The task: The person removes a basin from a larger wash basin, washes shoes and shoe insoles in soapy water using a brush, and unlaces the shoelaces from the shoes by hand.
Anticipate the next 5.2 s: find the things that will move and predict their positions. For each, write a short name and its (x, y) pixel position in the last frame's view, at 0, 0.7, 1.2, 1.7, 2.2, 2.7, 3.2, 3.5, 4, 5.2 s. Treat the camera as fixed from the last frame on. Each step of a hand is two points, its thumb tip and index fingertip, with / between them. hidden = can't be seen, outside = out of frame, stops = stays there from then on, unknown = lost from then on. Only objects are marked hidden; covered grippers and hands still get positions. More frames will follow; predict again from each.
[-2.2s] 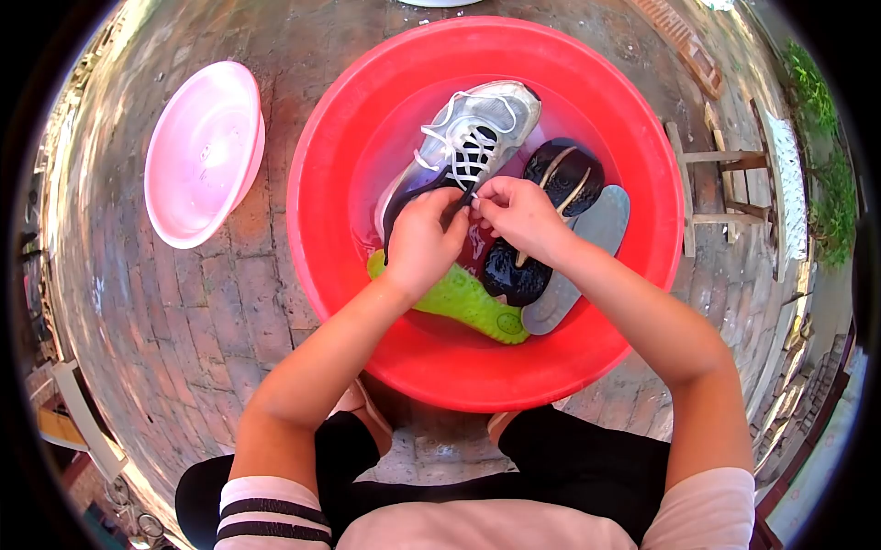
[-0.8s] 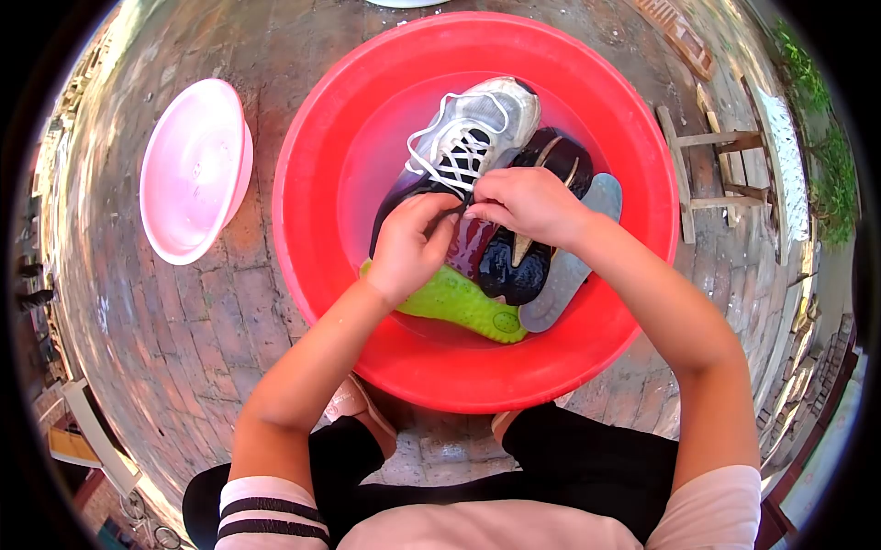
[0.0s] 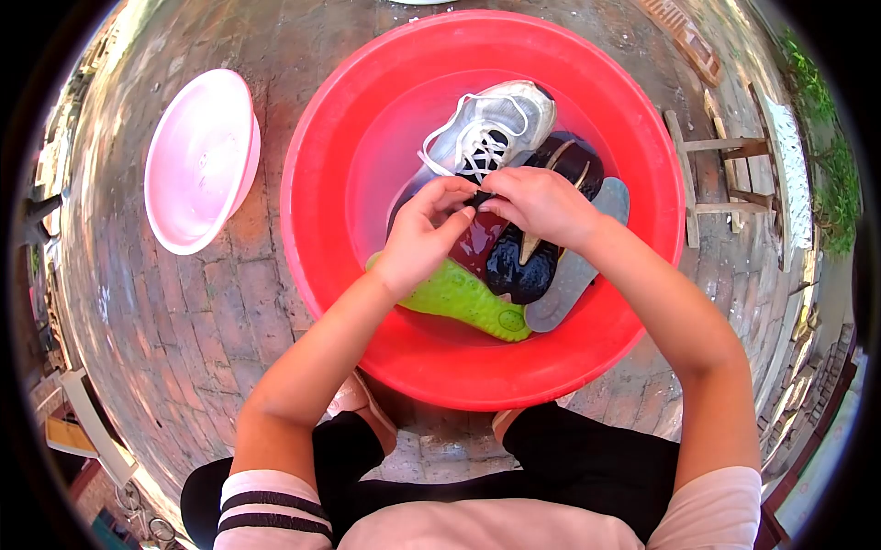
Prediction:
white and purple sneaker: (468, 155) (453, 161) (453, 162) (444, 163) (432, 160) (426, 150) (428, 144) (443, 155) stops
white shoelace: (474, 148) (465, 154) (465, 159) (464, 161) (467, 148) (449, 136) (453, 148) (465, 163) (464, 172) (472, 166)
left hand: (471, 208)/(477, 192) (458, 207)/(460, 199) (462, 217)/(464, 208) (463, 203)/(462, 194) (447, 202)/(442, 197) (426, 193)/(432, 191) (410, 171)/(421, 167) (420, 172)/(429, 173) (402, 163)/(407, 169) (408, 162)/(415, 163)
right hand: (490, 210)/(497, 193) (484, 214)/(479, 198) (481, 200)/(483, 200) (478, 210)/(475, 204) (571, 96)/(578, 74) (430, 162)/(434, 159) (456, 191)/(457, 186) (475, 200)/(481, 190) (503, 250)/(508, 240) (482, 248)/(494, 240)

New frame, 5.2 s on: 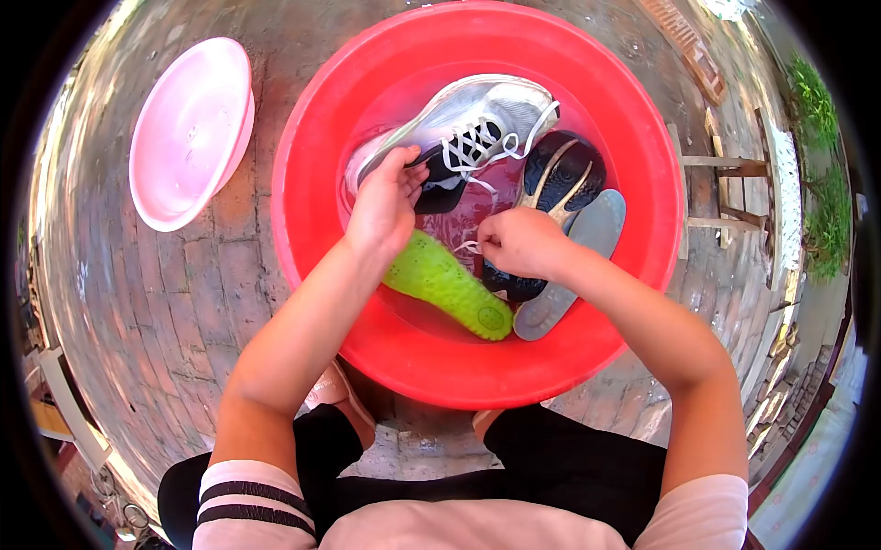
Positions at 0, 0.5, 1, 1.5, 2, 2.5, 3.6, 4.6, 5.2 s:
white and purple sneaker: (452, 137) (442, 141) (448, 147) (448, 150) (446, 154) stops
white shoelace: (475, 158) (470, 159) (473, 145) (473, 139) (477, 149) (476, 144) (472, 152) (456, 154) (454, 161)
left hand: (412, 147)/(418, 150) (433, 172)/(439, 170) (442, 165)/(444, 170) (454, 207)/(447, 188) (466, 214)/(456, 192) (470, 216)/(454, 191) (468, 217)/(456, 197) (467, 199)/(463, 198) (460, 197)/(462, 199)
right hand: (478, 243)/(491, 236) (475, 151)/(478, 149) (484, 182)/(486, 176) (472, 181)/(477, 178) (484, 196)/(483, 190) (495, 132)/(488, 131) (482, 203)/(488, 202) (472, 205)/(474, 204) (472, 200)/(471, 207)

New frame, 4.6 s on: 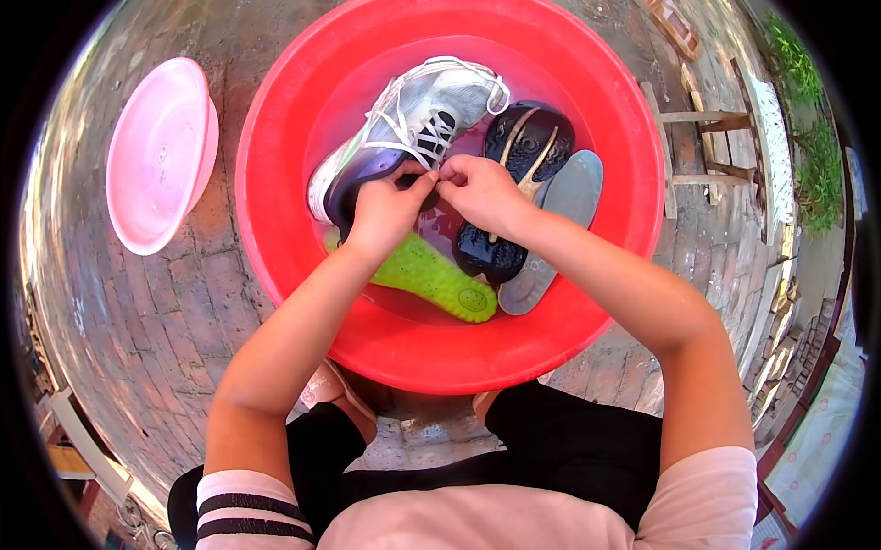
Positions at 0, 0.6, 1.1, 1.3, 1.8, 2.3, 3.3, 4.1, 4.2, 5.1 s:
white and purple sneaker: (405, 137) (402, 141) (400, 145) (403, 144) (420, 143) (427, 143) (427, 141) (429, 145) (430, 147) (425, 152)
white shoelace: (416, 135) (415, 142) (415, 139) (408, 130) (427, 146) (405, 141) (441, 175) (465, 184) (463, 170) (420, 178)
left hand: (432, 179)/(429, 178) (425, 177)/(428, 179) (415, 170)/(427, 175) (423, 177)/(433, 184) (385, 151)/(413, 154) (394, 151)/(419, 166) (395, 154)/(416, 157) (411, 167)/(427, 169) (414, 165)/(430, 171) (409, 153)/(399, 145)
right hand: (438, 184)/(441, 183) (437, 179)/(439, 187) (445, 175)/(449, 177) (432, 164)/(438, 159) (465, 184)/(473, 183) (419, 162)/(425, 159) (516, 260)/(523, 252) (503, 212)/(510, 207) (490, 186)/(493, 180) (419, 164)/(415, 167)

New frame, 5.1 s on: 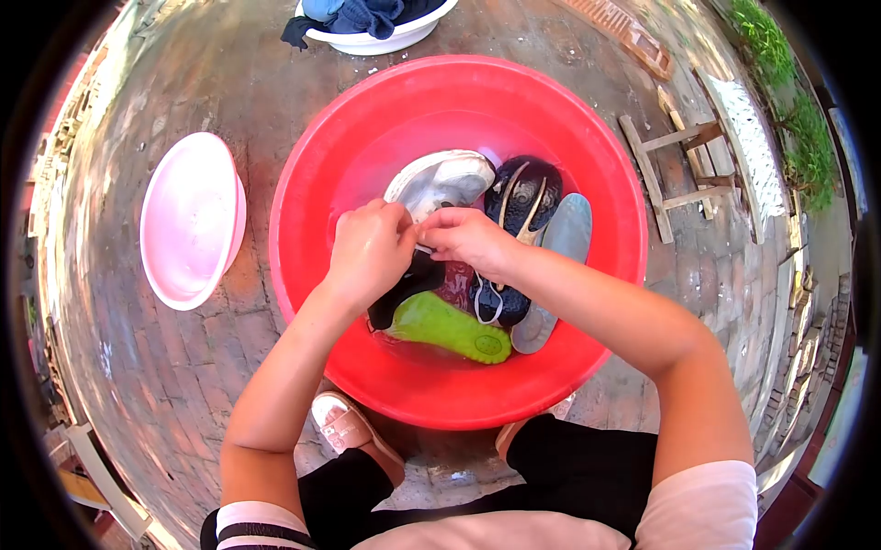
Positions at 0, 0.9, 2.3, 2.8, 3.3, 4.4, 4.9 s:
white shoelace: (423, 245) (431, 255) (423, 253) (424, 256) (444, 263) (428, 258) (419, 260)
left hand: (411, 225)/(402, 219) (410, 247)/(414, 242) (396, 245)/(403, 239) (400, 246)/(408, 242) (405, 247)/(411, 244) (419, 287)/(409, 267) (394, 236)/(392, 223)

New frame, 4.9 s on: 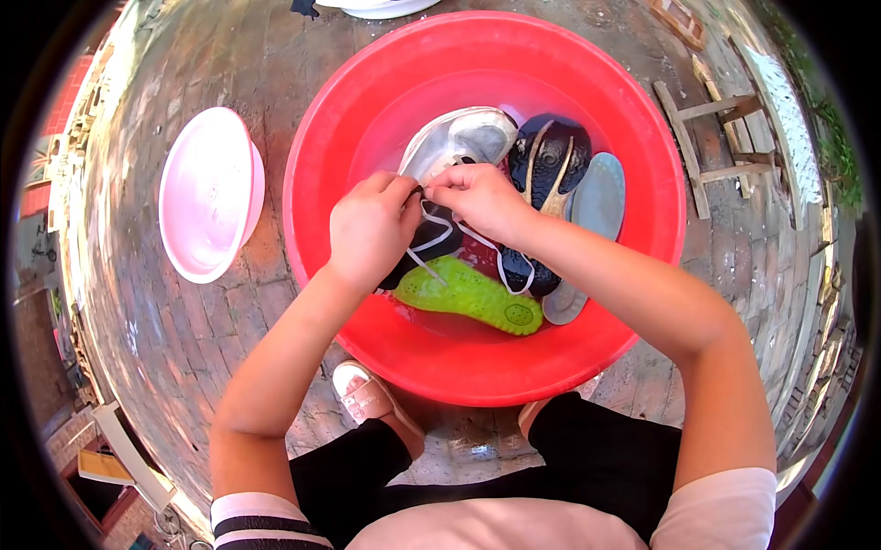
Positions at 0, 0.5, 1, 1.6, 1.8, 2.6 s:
left hand: (412, 198)/(410, 184) (418, 192)/(421, 183) (414, 202)/(421, 194) (404, 195)/(415, 189) (400, 194)/(413, 188) (415, 199)/(429, 197)

